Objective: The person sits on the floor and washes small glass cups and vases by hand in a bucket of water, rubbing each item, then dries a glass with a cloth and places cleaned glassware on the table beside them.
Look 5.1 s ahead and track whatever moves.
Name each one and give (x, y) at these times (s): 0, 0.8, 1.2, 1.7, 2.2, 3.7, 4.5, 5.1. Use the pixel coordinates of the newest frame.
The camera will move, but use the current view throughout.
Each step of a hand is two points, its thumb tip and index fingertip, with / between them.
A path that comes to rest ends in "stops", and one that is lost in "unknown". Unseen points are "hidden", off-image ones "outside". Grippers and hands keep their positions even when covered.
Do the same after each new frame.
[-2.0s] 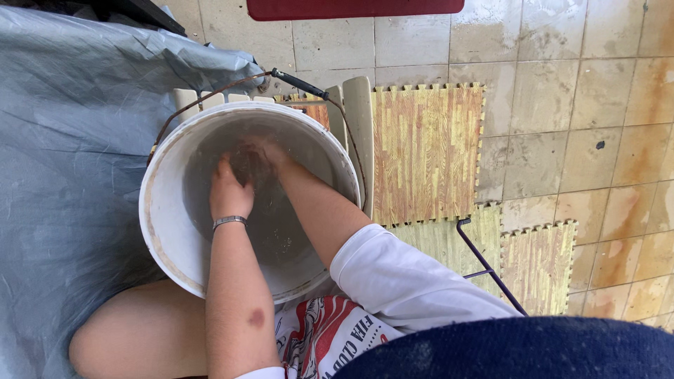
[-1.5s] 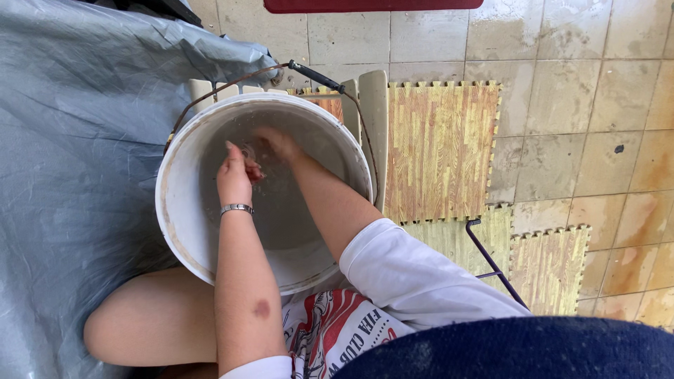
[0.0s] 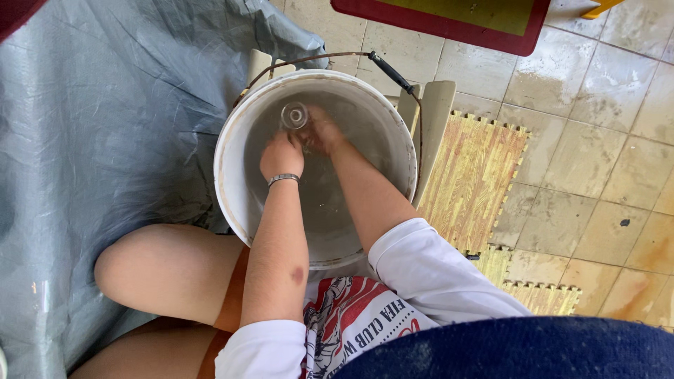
small clear flared glass: (295, 118) (271, 165) (305, 127) hidden hidden hidden (289, 60) (297, 171)
left hand: (292, 137)/(285, 143) (308, 208)/(295, 209) (307, 205)/(295, 207) (310, 205)/(297, 206) (308, 206)/(297, 206) (308, 203)/(297, 203) (311, 203)/(298, 198) (306, 202)/(278, 191)
right hand: (299, 100)/(287, 109) (267, 136)/(276, 145) (287, 102)/(282, 133) (304, 146)/(300, 128) (268, 123)/(275, 116) (301, 153)/(298, 140) (302, 76)/(289, 100) (289, 146)/(306, 153)

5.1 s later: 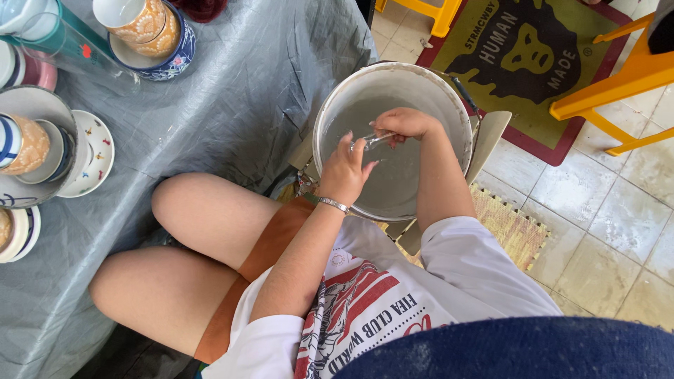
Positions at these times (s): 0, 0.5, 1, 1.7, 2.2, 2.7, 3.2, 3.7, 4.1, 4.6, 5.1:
small clear flared glass: (374, 140) hidden hidden hidden hidden hidden hidden hidden (361, 142) (276, 140) (286, 151)
maroon drying cloth: (200, 8) (200, 8) (200, 8) (200, 8) (200, 8) (200, 8) (200, 8) (200, 8) (200, 8) (200, 8) outside
left hand: (375, 163)/(362, 139) (366, 155)/(355, 157) (364, 159)/(355, 158) (364, 161)/(356, 159) (368, 139)/(363, 136) (376, 153)/(372, 149) (361, 156)/(357, 155) (362, 146)/(360, 149) (333, 127)/(336, 134) (261, 151)/(272, 154) (264, 153)/(279, 151)
right hand: (373, 124)/(380, 136) (385, 98)/(389, 102) (374, 97)/(376, 99) (407, 150)/(407, 130) (433, 147)/(431, 135) (437, 144)/(435, 133) (412, 139)/(412, 117) (428, 142)/(429, 120) (417, 150)/(410, 124) (258, 23)/(258, 24) outside

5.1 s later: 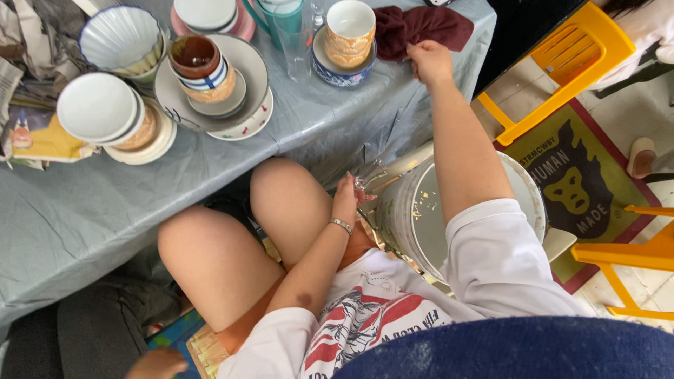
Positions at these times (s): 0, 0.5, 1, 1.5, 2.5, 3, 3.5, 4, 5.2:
small clear flared glass: (366, 179) (360, 166) hidden hidden (336, 194) hidden hidden hidden hidden
maroon drying cloth: (421, 29) (537, 137) (385, 181) (362, 203) (421, 192) (386, 238) (349, 214) (379, 217) (366, 218)
left hand: (348, 172)/(358, 176) (335, 166)/(345, 168) (365, 187)/(374, 182) (349, 183)/(354, 182) (323, 174)/(320, 154) (369, 190)/(372, 174) (367, 203)/(370, 183) (374, 211)/(382, 189) (357, 198)/(345, 179)
right hand: (404, 34)/(407, 49) (571, 175)/(564, 161) (363, 202)/(353, 170) (376, 206)/(382, 172) (491, 157)/(485, 149) (383, 231)/(361, 194) (383, 202)/(377, 181) (435, 163)/(432, 172) (380, 231)/(373, 212)

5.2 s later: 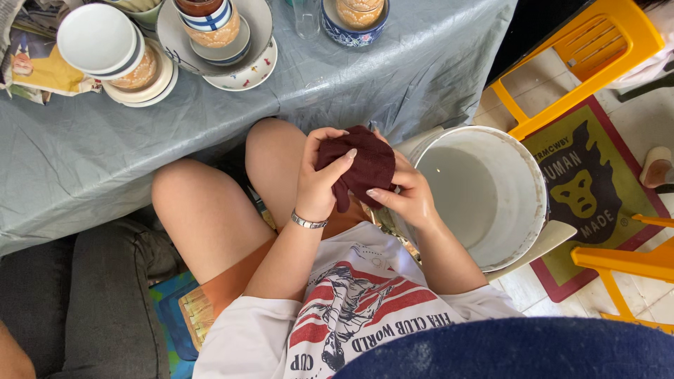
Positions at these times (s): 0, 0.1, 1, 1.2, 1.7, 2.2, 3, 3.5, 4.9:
small clear flared glass: hidden hidden hidden hidden hidden (360, 198) (299, 160) (266, 141) outside
maroon drying cloth: (356, 166) (355, 169) (349, 162) (349, 157) (376, 165) (375, 181) (384, 144) outside outside
left hand: (352, 156)/(341, 136) (354, 159)/(339, 141) (341, 143)/(317, 132) (341, 137)/(320, 136) (361, 159)/(352, 167) (354, 162)/(355, 162) (268, 149)/(290, 157) (224, 134)/(257, 135) (204, 131)/(235, 121)
right hand: (372, 194)/(367, 174) (366, 199)/(364, 180) (348, 204)/(342, 198) (356, 182)/(344, 176) (396, 151)/(384, 154) (394, 150)/(378, 155) (437, 123)/(439, 139) outside outside

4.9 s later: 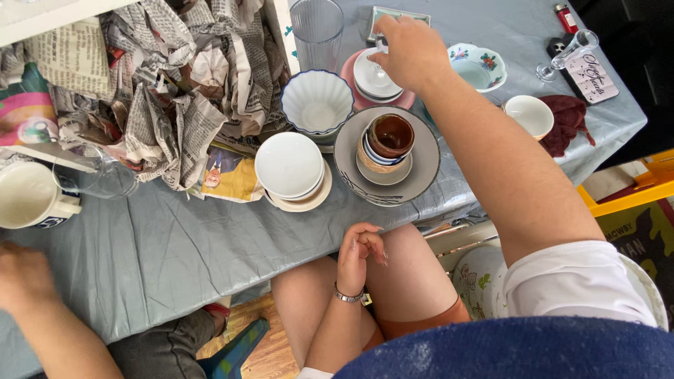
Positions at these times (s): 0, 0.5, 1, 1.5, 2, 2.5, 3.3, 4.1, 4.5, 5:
small clear footed glass: (566, 56) (566, 56) (566, 56) (567, 61) (650, 146) (552, 311) hidden hidden (574, 282) (538, 290)
left hand: (353, 242)/(374, 229) (356, 243)/(375, 231) (355, 241)/(368, 236) (355, 241)/(366, 239) (377, 246)/(384, 246) (570, 347)/(569, 340) (548, 342)/(540, 330) (545, 342)/(538, 329) (542, 342)/(533, 329) (542, 341)/(532, 329)
right hand: (372, 57)/(380, 28) (383, 62)/(389, 5) unknown

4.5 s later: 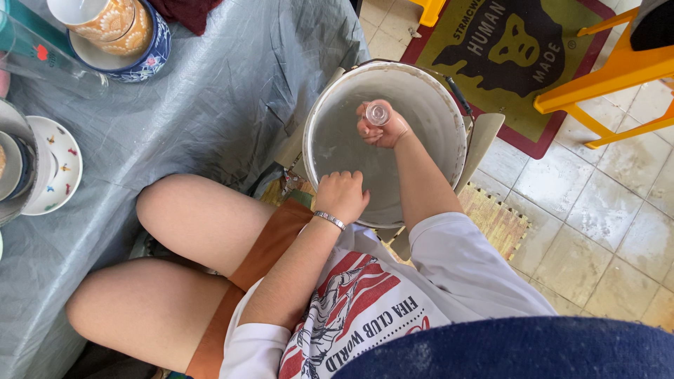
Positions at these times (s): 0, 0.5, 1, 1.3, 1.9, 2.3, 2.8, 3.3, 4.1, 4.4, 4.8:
small clear footed glass: (376, 114) (366, 140) (358, 161) (356, 108) (355, 116) (355, 122) hidden hidden hidden hidden (385, 135)
left hand: (367, 192)/(355, 186) (367, 192)/(355, 187) (367, 192)/(355, 186) (367, 193)/(356, 187) (367, 192)/(356, 187) (366, 192)/(356, 187) (367, 192)/(355, 186) (365, 192)/(353, 187) (350, 132)/(333, 120) (345, 150)/(348, 133) (390, 124)/(387, 151)
right hand: (365, 103)/(361, 113) (363, 142)/(370, 141) (348, 145)/(349, 155) (372, 107)/(366, 119) (363, 151)/(364, 137) (356, 103)/(356, 124) (349, 138)/(355, 146) (357, 126)/(357, 134) (363, 123)/(363, 132) (365, 126)/(365, 134) (387, 106)/(376, 110)

